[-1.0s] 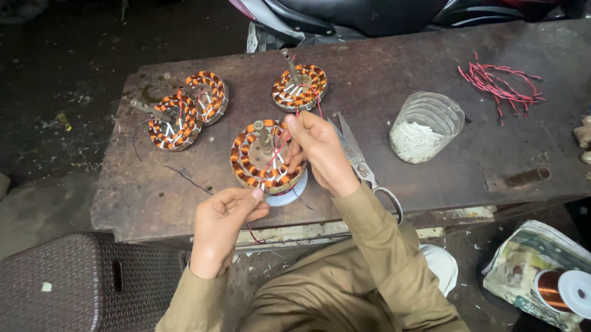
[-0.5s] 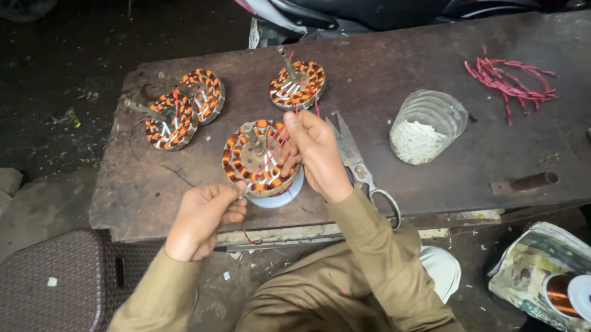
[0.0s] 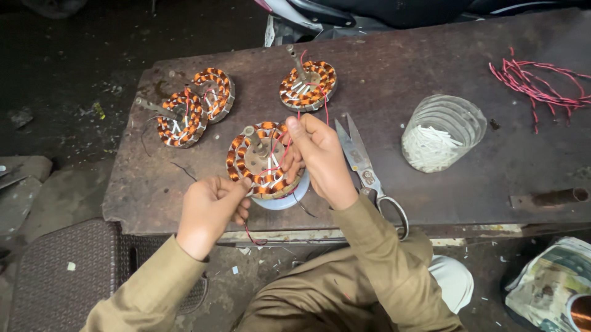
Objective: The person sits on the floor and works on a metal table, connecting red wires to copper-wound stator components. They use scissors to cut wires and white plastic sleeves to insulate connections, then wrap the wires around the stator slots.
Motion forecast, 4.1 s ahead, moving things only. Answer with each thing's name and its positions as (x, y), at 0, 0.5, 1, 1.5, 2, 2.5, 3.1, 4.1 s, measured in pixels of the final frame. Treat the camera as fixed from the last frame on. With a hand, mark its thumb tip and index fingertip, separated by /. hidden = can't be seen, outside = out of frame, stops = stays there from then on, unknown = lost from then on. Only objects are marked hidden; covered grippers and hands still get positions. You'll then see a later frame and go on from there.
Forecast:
copper-wound stator with red lead wires: (264, 160) (267, 161) (267, 160) (269, 160) (269, 157) (271, 166) (263, 158) (251, 173)
left hand: (246, 183)/(243, 199) (252, 183)/(246, 199) (258, 179)/(249, 199) (252, 193)/(255, 192) (256, 182)/(249, 194) (261, 175)/(253, 171) (260, 178)/(253, 164) (256, 162)/(250, 163)
right hand: (293, 121)/(289, 143) (294, 123)/(290, 142) (291, 125)/(291, 145) (292, 124)/(290, 144) (292, 122)/(290, 142) (300, 110)/(295, 126) (298, 117)/(295, 132) (254, 123)/(257, 129)

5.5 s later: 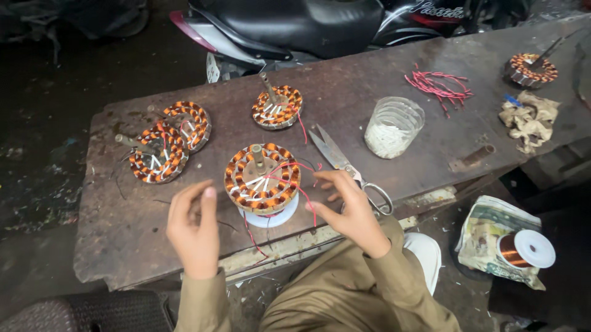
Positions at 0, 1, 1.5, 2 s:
copper-wound stator with red lead wires: (262, 178) (221, 154) (246, 121) (232, 112)
left hand: (215, 191)/(212, 182) (192, 222)/(193, 216) (199, 215)/(196, 215) (199, 213)/(198, 214)
right hand: (310, 202)/(315, 174) (203, 119)/(209, 116) (226, 90)/(239, 91) (229, 97)/(234, 95)

